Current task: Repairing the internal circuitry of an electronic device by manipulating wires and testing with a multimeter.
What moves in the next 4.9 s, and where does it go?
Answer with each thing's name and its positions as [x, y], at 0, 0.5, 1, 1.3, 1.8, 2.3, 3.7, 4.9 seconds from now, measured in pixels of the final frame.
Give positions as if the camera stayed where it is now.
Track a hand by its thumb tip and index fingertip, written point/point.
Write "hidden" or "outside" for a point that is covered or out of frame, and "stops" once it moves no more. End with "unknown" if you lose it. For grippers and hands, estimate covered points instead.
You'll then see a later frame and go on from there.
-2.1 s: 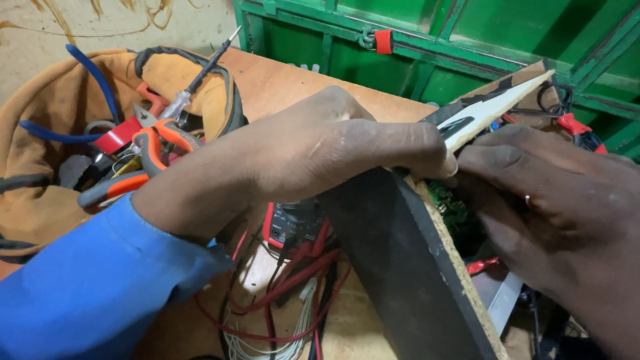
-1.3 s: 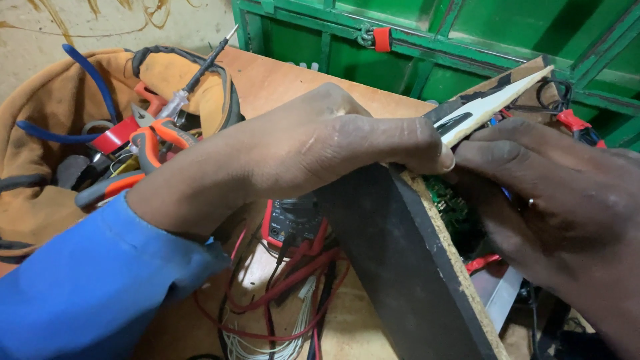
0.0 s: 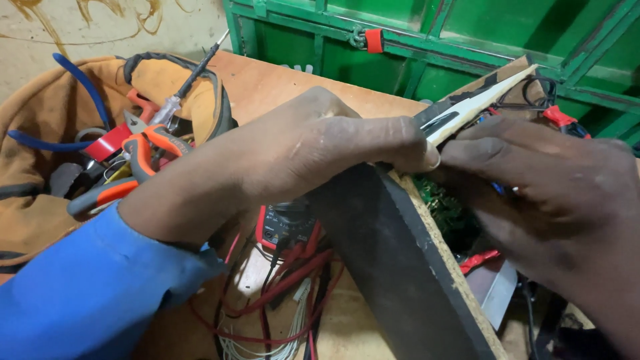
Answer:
open wooden amplifier case with circuit board: [450, 220] [450, 220] [451, 220] [448, 220] [467, 226] [490, 218] [498, 225] [507, 302]
left hand: [434, 139]/[424, 176] [433, 144]/[417, 183] [434, 136]/[430, 175] [436, 148]/[402, 194] [439, 212]/[393, 218] [471, 227]/[425, 218] [478, 216]/[460, 147] [501, 300]/[420, 216]
right hand: [443, 166]/[434, 165] [461, 174]/[440, 155] [451, 173]/[443, 160] [438, 180]/[435, 171] [449, 239]/[472, 277] [485, 243]/[469, 225] [638, 271]/[518, 295] [639, 349]/[620, 357]

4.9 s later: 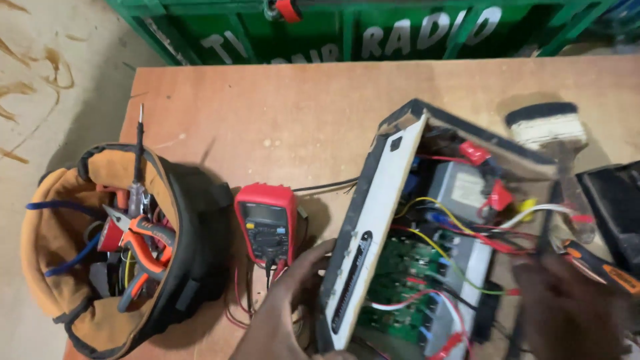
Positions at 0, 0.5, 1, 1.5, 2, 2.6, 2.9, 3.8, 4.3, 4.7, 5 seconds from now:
open wooden amplifier case with circuit board: [435, 250] [523, 250] [485, 253] [467, 242] [478, 243] stops
left hand: [351, 351]/[344, 240] [363, 279]/[390, 253] [385, 287]/[393, 274] [465, 335]/[425, 270] [482, 359]/[443, 316] [458, 329]/[437, 331] [456, 329]/[432, 333] [461, 334]/[437, 337] [465, 305]/[475, 271] [483, 251]/[520, 220] [481, 257]/[522, 218]

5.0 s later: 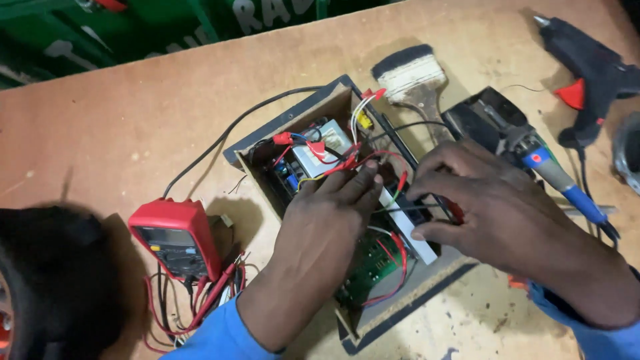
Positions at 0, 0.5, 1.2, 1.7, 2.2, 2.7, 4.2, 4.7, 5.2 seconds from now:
bundle of black, yellow and red taped wires: [348, 163] [348, 163] [348, 163] [348, 163] [348, 163] [348, 163] [352, 157] [327, 157] [320, 163]
left hand: [354, 224]/[380, 177] [363, 220]/[379, 181] [389, 250]/[383, 185] [352, 260]/[377, 194] [356, 279]/[345, 239] [325, 293]/[334, 288] [367, 236]/[362, 221] [285, 193]/[280, 227] [272, 209]/[272, 225]
right hand: [418, 236]/[415, 195] [422, 245]/[424, 205] [421, 238]/[423, 199] [411, 240]/[423, 208] [465, 228]/[462, 181] [385, 267]/[373, 253] [408, 106]/[381, 94] [357, 129]/[331, 111] [350, 161]/[339, 161]

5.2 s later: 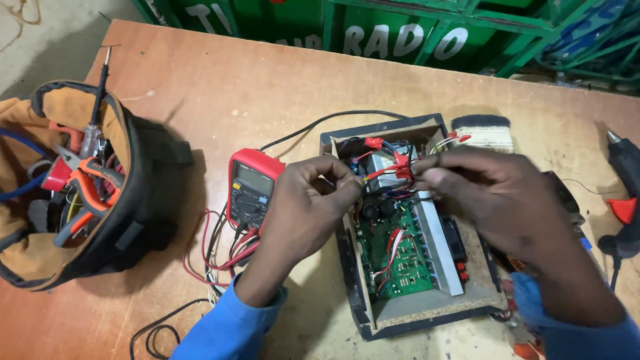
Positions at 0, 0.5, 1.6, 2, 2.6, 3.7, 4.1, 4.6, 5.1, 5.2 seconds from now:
bundle of black, yellow and red taped wires: [395, 172] [396, 170] [411, 163] [407, 166] [403, 171] [407, 181] [416, 173] [398, 166] [388, 169] [390, 170]
left hand: [357, 187]/[355, 198] [362, 208]/[384, 176] [398, 176]/[402, 154] [434, 201]/[418, 144] [368, 180]/[363, 163] [388, 206]/[396, 197] [417, 220]/[392, 205] [415, 173]/[412, 177] [351, 168]/[358, 154] [355, 168]/[371, 150]
right hand: [433, 174]/[418, 173] [402, 164]/[397, 148] [432, 124]/[427, 100] [420, 121]/[400, 113] [449, 102]/[432, 95] [429, 142]/[430, 118] [438, 130]/[433, 99] [395, 145]/[388, 106] [415, 173]/[411, 155] [413, 170]/[408, 161]

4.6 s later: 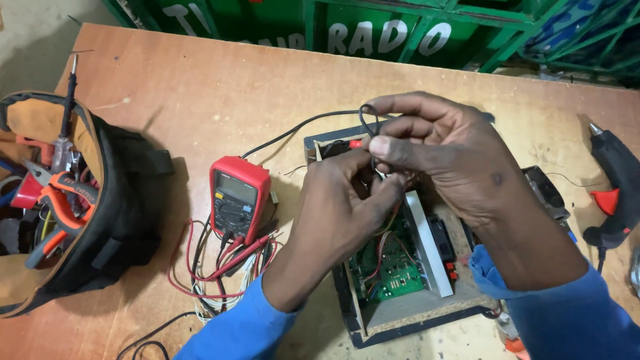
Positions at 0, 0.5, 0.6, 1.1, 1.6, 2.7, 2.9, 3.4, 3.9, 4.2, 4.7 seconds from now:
bundle of black, yellow and red taped wires: [382, 170] [373, 172] [375, 172] [394, 181] [398, 175] [375, 185] [371, 185] [360, 183] [362, 185] [370, 177] [369, 177]
left hand: [399, 178]/[396, 181] [335, 172]/[341, 158] [339, 172]/[354, 154] [368, 208]/[377, 188] [374, 177]/[382, 163] [361, 201]/[357, 196] [367, 193]/[361, 192] [343, 178]/[353, 162] [370, 212]/[354, 147] [361, 181]/[364, 155] [356, 175]/[362, 168]
right hand: [377, 150]/[369, 108] [399, 175]/[396, 156] [398, 173]/[393, 163] [398, 195]/[396, 196] [405, 175]/[392, 156] [394, 185]/[383, 174] [384, 192]/[378, 185] [383, 186]/[376, 178] [379, 191]/[375, 186] [375, 196]/[378, 193] [380, 188]/[376, 178]

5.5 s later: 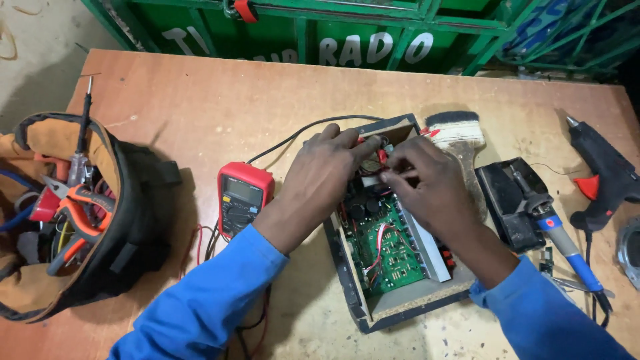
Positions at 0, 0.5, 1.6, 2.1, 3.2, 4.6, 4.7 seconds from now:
bundle of black, yellow and red taped wires: [370, 175] [386, 178] [382, 180] [386, 178] [369, 176] stops
left hand: [352, 166]/[375, 148] [361, 171]/[376, 161] [360, 174]/[373, 163] [360, 171]/[375, 164] [346, 164]/[343, 150] [346, 177]/[348, 168] [344, 179]/[345, 168]
right hand: [385, 175]/[388, 161] [430, 145]/[423, 129] [409, 159]/[394, 158] [409, 167]/[404, 152] [383, 170]/[373, 156] [364, 191]/[362, 159] [364, 191]/[363, 155]

